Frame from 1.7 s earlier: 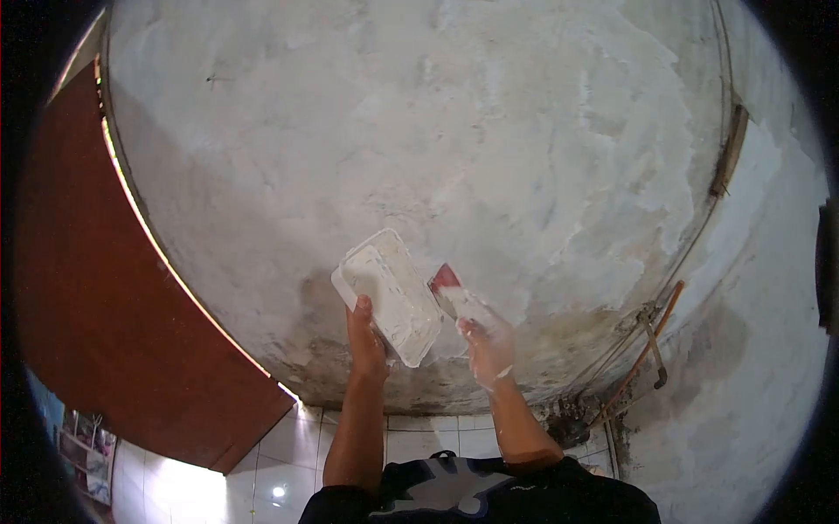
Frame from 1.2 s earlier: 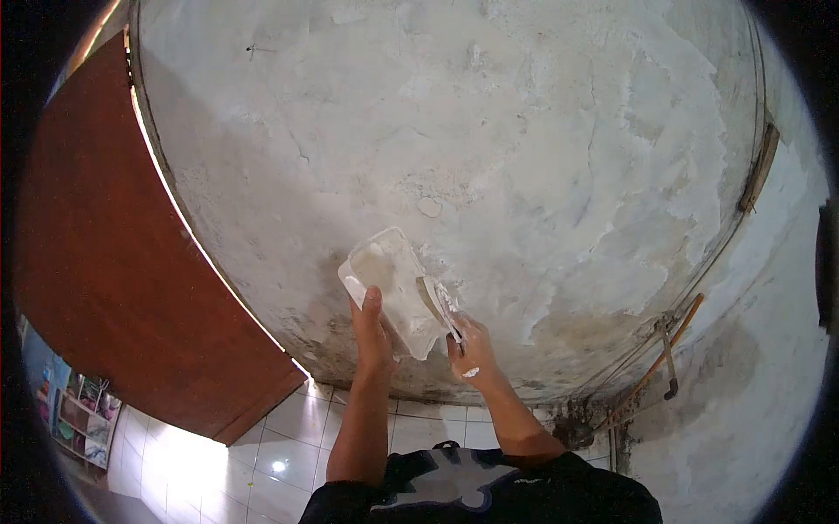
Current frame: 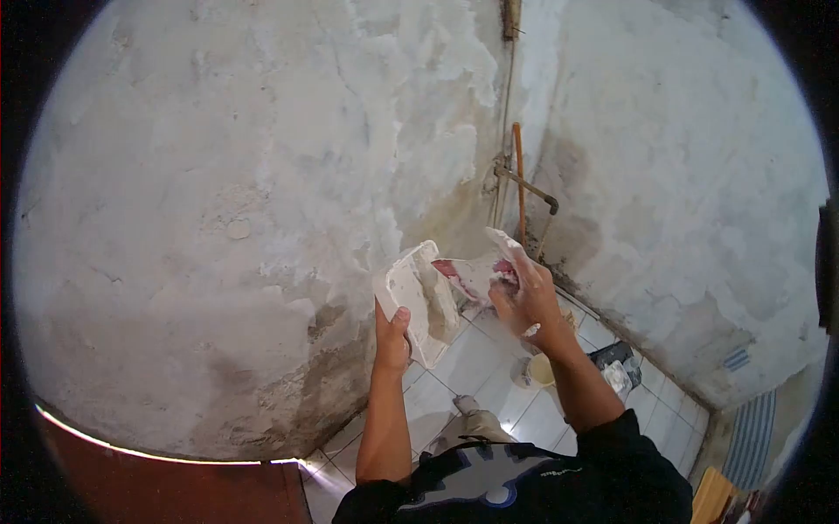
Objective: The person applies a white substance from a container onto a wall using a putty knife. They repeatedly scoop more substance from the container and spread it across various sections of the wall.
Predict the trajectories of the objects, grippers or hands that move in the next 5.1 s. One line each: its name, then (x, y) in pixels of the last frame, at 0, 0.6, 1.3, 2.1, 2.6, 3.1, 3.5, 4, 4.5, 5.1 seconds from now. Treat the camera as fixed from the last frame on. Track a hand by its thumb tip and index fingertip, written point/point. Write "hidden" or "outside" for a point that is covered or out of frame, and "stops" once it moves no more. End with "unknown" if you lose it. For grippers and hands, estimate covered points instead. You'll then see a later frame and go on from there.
white rectangular plastic container: (419, 301) (446, 296) (439, 283) (413, 291) (371, 332) (344, 369) (350, 382) (353, 389) (332, 418) (345, 419)
red putty knife coated in white: (472, 276) (487, 295) (490, 311) (430, 314) (378, 353) (360, 382) (412, 327) (396, 323) (354, 359) (376, 328)
left hand: (402, 306)/(392, 281) (429, 304)/(422, 273) (407, 311)/(414, 268) (378, 323)/(392, 281) (343, 355)/(360, 323) (318, 390)/(340, 365) (319, 392)/(333, 373) (329, 389)/(336, 380) (309, 422)/(315, 413) (323, 421)/(335, 410)
right hand: (497, 288)/(496, 247) (510, 315)/(495, 279) (514, 309)/(515, 272) (449, 331)/(453, 298) (393, 363)/(392, 336) (371, 392)/(363, 372) (424, 327)/(415, 325) (399, 330)/(397, 328) (363, 380)/(356, 368) (368, 337)/(368, 338)

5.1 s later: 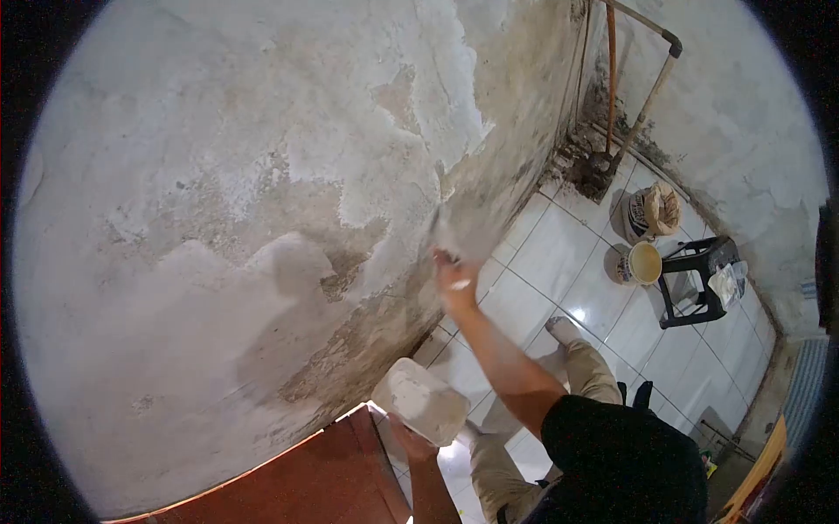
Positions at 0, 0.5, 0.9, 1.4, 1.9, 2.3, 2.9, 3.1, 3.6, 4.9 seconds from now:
white rectangular plastic container: (419, 401) (411, 390) (408, 401) (404, 398) (409, 389) (369, 424) (373, 453) (367, 456) (364, 442) (300, 417)
red putty knife coated in white: (444, 236) (486, 230) (429, 285) (451, 239) (470, 251) (388, 239) (449, 237) (426, 217) (483, 154) (351, 248)
left hand: (385, 416)/(402, 385) (366, 403)/(389, 377) (387, 411)/(404, 384) (372, 415)/(385, 387) (374, 409)/(386, 376) (328, 454)/(340, 407) (343, 500)/(336, 450) (333, 497)/(330, 448) (322, 489)/(322, 430) (257, 466)/(266, 400)
right hand: (435, 254)/(434, 255) (481, 251)/(477, 248) (441, 308)/(436, 294) (450, 249)/(447, 247) (475, 265)/(472, 265) (393, 283)/(391, 255) (457, 226)/(458, 228) (423, 215)/(424, 220) (459, 187)/(455, 181) (384, 266)/(370, 225)

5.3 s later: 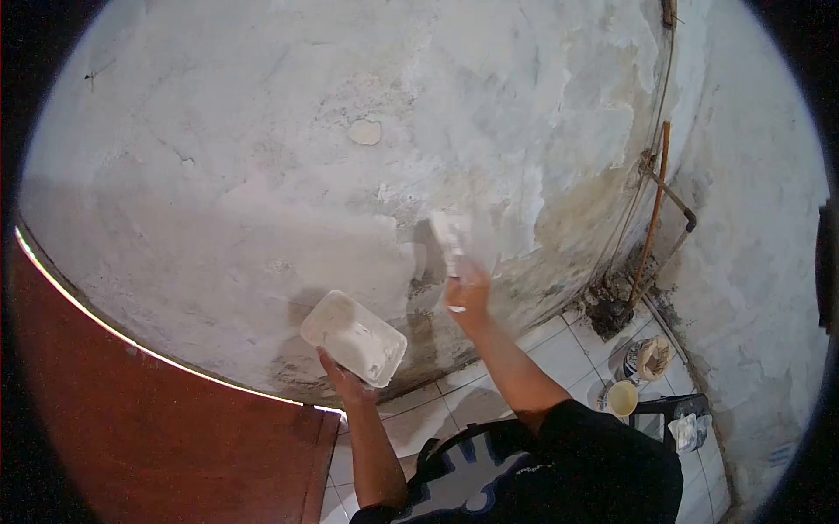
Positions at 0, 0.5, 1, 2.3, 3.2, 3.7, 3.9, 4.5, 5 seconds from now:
white rectangular plastic container: (354, 338) (337, 344) (309, 362) (298, 361) (303, 359) (310, 363) (314, 357) stops
red putty knife coated in white: (450, 241) (464, 288) (421, 272) (404, 239) (424, 279) (379, 211) (393, 269) (395, 239) (384, 174)
left hand: (318, 352)/(334, 329) (298, 361)/(320, 335) (270, 374)/(291, 350) (259, 372)/(281, 346) (261, 372)/(283, 343) (269, 376)/(292, 347) stops
right hand: (451, 277)/(452, 255) (466, 291)/(467, 273) (429, 294)/(427, 275) (413, 266)/(419, 234) (427, 300)/(420, 277) (376, 244)/(368, 219) (398, 296)/(388, 280) (393, 275)/(385, 250) (403, 215)/(384, 172)

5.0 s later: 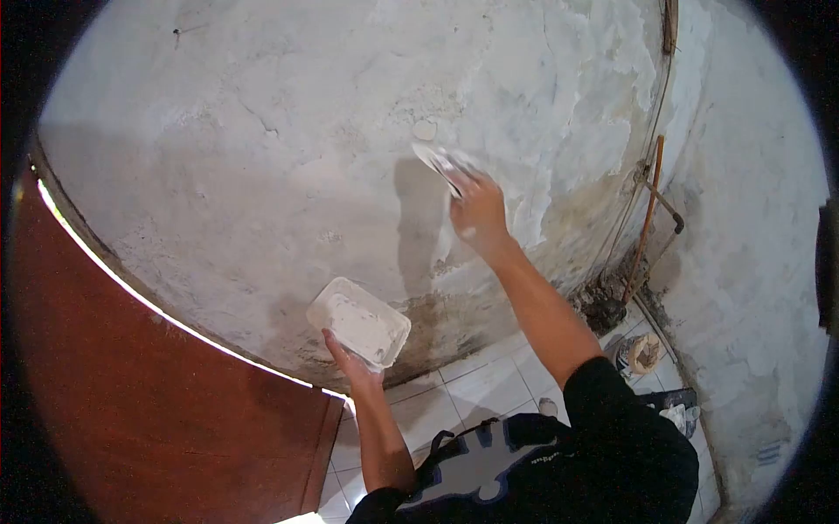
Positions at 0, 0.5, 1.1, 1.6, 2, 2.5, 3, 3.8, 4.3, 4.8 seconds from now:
white rectangular plastic container: (359, 322) (359, 326) (374, 310) (379, 307) (389, 312) (368, 334) (363, 353) (390, 317) (386, 312) (392, 321)
red putty knife coated in white: (443, 164) (459, 247) (472, 253) (483, 180) (463, 283) (460, 254) (453, 288) (466, 280) (445, 313) (448, 281)
left hand: (321, 334)/(339, 310) (323, 337)/(339, 317) (339, 317)/(356, 300) (342, 313)/(361, 295) (351, 312)/(367, 295) (337, 337)/(354, 322) (336, 353)/(351, 341) (354, 324)/(371, 306) (351, 320)/(369, 300) (375, 320)/(367, 302)
right hand: (454, 197)/(444, 162) (457, 271)/(450, 255) (470, 271)/(464, 256) (490, 212)/(486, 193) (472, 296)/(474, 291) (457, 275)/(462, 261) (454, 310)/(454, 293) (473, 290)/(474, 289) (456, 328)/(453, 318) (460, 289)/(463, 267)

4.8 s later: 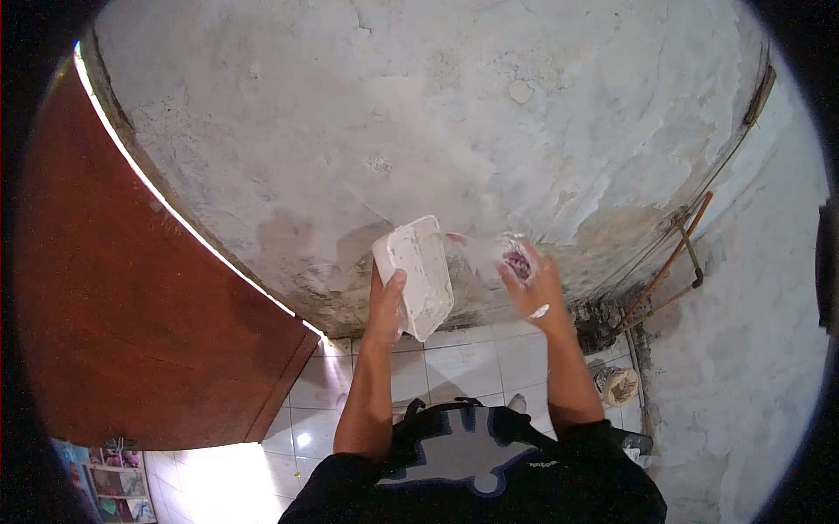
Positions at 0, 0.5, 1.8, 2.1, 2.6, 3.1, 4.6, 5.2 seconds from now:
white rectangular plastic container: (417, 276) (425, 281) (399, 277) (393, 282) (363, 308) (348, 314) (406, 318) (404, 319)
red putty knife coated in white: (490, 254) (456, 269) (455, 329) (478, 327) (501, 277) (455, 272) (499, 273) (510, 288)
left hand: (401, 271)/(394, 249) (419, 284)/(399, 253) (371, 294)/(382, 270) (363, 292)/(372, 277) (336, 314)/(350, 299) (321, 319)/(336, 308) (387, 314)/(395, 307) unknown
right hand: (501, 266)/(509, 245) (478, 282)/(471, 263) (468, 324)/(464, 318) (491, 329)/(483, 321) (492, 277)/(499, 269) (448, 295)/(452, 281) (485, 274)/(487, 277) (511, 289)/(509, 289)

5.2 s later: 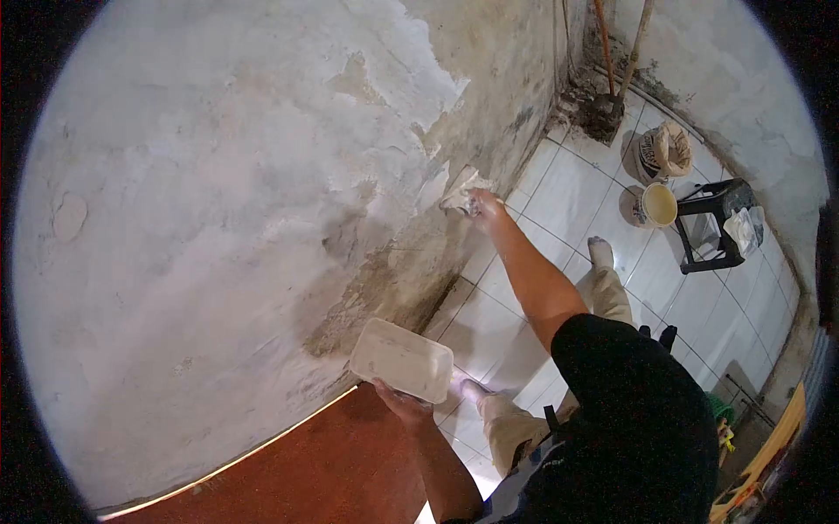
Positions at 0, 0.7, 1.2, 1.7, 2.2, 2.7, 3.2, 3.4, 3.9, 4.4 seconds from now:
white rectangular plastic container: (393, 368) (396, 364) (424, 355) (436, 325) (398, 367) (348, 419) (357, 445) (357, 438) (361, 431) (386, 407)
red putty knife coated in white: (465, 193) (433, 242) (437, 222) (474, 203) (439, 211) (383, 245) (413, 257) (359, 231) (406, 272) (381, 250)
right hand: (468, 191)/(466, 194) (436, 249)/(435, 239) (431, 237)/(437, 232) (473, 190)/(473, 191) (430, 223)/(432, 225) (380, 264)/(391, 255) (408, 272)/(412, 259) (368, 254)/(360, 233) (423, 288)/(419, 282) (385, 273)/(379, 251)

